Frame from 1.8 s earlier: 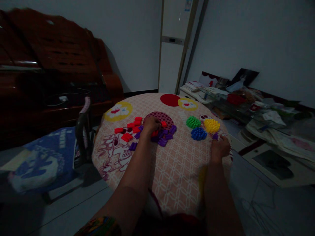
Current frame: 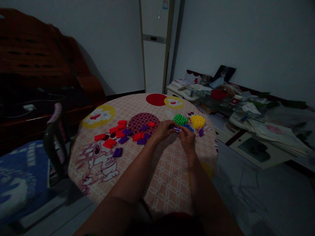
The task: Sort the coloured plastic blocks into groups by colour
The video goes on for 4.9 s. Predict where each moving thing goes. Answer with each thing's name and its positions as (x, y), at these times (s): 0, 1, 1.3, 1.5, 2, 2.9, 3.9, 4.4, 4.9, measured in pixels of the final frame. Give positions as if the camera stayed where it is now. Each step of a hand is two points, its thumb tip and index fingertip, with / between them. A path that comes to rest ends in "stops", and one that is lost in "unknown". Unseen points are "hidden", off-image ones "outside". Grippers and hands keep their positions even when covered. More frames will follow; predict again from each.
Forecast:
purple plastic block: (176, 130) (208, 127) (206, 129) stops
purple plastic block: hidden hidden hidden hidden hidden (173, 130) (213, 136) (211, 135) (209, 133)
left hand: (174, 131)/(177, 129) (172, 126)/(176, 124) (171, 126)/(175, 125) (169, 126)/(173, 125) (152, 123)/(154, 121) (174, 130)/(174, 127) (171, 128)/(173, 127) stops
right hand: (181, 130)/(177, 127) (208, 129)/(208, 128) unknown

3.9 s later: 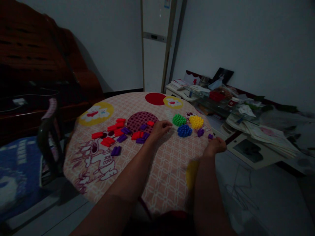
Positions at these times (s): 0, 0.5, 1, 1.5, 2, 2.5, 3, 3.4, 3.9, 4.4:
purple plastic block: (211, 136) (209, 136) (207, 134) (204, 132) (204, 133) (204, 133) (204, 133) hidden hidden hidden
purple plastic block: (126, 130) (126, 130) (126, 130) (126, 130) (126, 130) (127, 132) (128, 133) (167, 122) (185, 128) (208, 132)
left hand: (170, 128)/(172, 127) (170, 129)/(172, 128) (169, 128)/(171, 127) (169, 128)/(171, 127) (148, 122)/(150, 118) (131, 133)/(133, 130) (133, 135)/(134, 134) (166, 121)/(166, 121) (184, 134)/(182, 131) (177, 129)/(179, 125)
right hand: (212, 137)/(212, 133) (209, 136)/(208, 136) (205, 135)/(204, 134) (205, 135)/(204, 131) (208, 138)/(209, 134) (209, 138)/(209, 133) (211, 137)/(212, 132) (190, 129)/(188, 131) (185, 131)/(187, 127) (204, 134)/(210, 130)

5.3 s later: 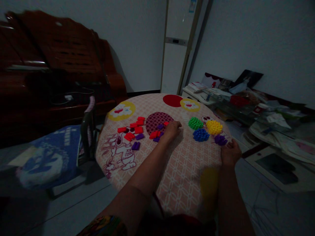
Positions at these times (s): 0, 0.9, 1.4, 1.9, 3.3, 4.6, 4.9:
purple plastic block: hidden (191, 134) (207, 139) (220, 143) hidden hidden hidden
purple plastic block: (160, 127) (160, 127) (160, 127) (160, 127) (198, 138) (224, 144) hidden
left hand: (178, 130)/(181, 127) (193, 130)/(189, 130) (198, 137)/(196, 134) (191, 130)/(188, 128) (196, 142)/(201, 137) (195, 140)/(198, 136) (185, 132)/(189, 127)
right hand: (223, 145)/(231, 139) (210, 141)/(207, 142) (210, 142)/(210, 142) (222, 147)/(219, 143) (203, 138)/(200, 142) (223, 145)/(224, 143) (227, 147)/(232, 142)

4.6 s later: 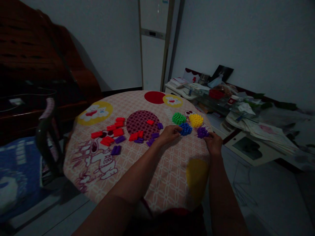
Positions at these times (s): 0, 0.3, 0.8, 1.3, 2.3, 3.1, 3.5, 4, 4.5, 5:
purple plastic block: (160, 126) (165, 129) (173, 135) (182, 140) (197, 132) hidden hidden hidden hidden hidden
purple plastic block: (155, 135) (155, 135) (155, 135) (155, 135) (155, 135) (161, 130) (180, 137) (202, 137) hidden hidden
purple plastic block: (150, 142) (150, 142) (150, 142) (150, 142) (150, 142) (150, 142) (150, 142) (151, 143) (151, 144) (171, 139)
left hand: (179, 135)/(182, 131) (169, 129)/(173, 123) (172, 127)/(172, 127) (188, 137)/(182, 141) (181, 132)/(181, 135) (161, 134)/(163, 133) (180, 140)/(181, 135) (174, 131)/(175, 129) (154, 137)/(155, 137) (171, 136)/(172, 134)
right hand: (204, 137)/(206, 134) (208, 138)/(212, 133) (201, 135)/(202, 133) (185, 141)/(184, 141) (198, 131)/(199, 131) (182, 135)/(181, 133) (182, 137)/(182, 137) (201, 135)/(201, 137) (201, 135)/(202, 136) (180, 141)/(181, 140)

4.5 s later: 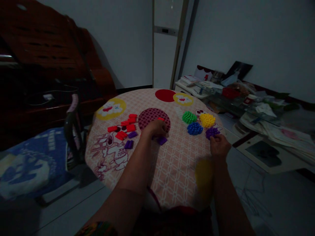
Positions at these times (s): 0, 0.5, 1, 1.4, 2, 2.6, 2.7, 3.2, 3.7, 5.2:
purple plastic block: (162, 140) (183, 137) (197, 137) (197, 140) (219, 140) hidden hidden hidden hidden hidden
purple plastic block: (149, 137) (149, 137) (149, 137) (149, 137) (149, 137) (149, 137) (149, 137) (154, 135) (158, 133) (216, 140)
left hand: (164, 135)/(164, 135) (181, 134)/(182, 132) (193, 135)/(192, 134) (192, 136)/(191, 137) (190, 134)/(189, 136) (184, 131)/(185, 132) (176, 130)/(178, 129) (149, 136)/(152, 136) (159, 138)/(160, 134) (178, 145)/(181, 141)
right hand: (212, 136)/(213, 136) (190, 139)/(191, 139) (197, 142)/(199, 136) (196, 142)/(195, 140) (219, 140)/(218, 139) (209, 142)/(211, 139) (204, 143)/(205, 140) (202, 144)/(201, 142) (197, 145)/(196, 143) (213, 140)/(214, 138)

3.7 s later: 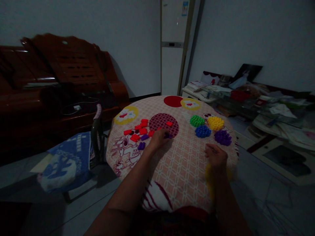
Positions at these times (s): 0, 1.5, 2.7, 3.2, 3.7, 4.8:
purple plastic block: (167, 135) (224, 141) hidden hidden hidden hidden
purple plastic block: (144, 137) (144, 137) (185, 141) (192, 143) (227, 144) hidden
left hand: (168, 140)/(169, 136) (186, 147)/(190, 143) (191, 148)/(188, 141) (194, 145)/(194, 139) (193, 149)/(193, 144) (149, 140)/(148, 134)
right hand: (205, 146)/(205, 145) (222, 142)/(222, 140) (191, 146)/(190, 145) (195, 148)/(194, 143) (224, 145)/(227, 145) (210, 147)/(211, 144)

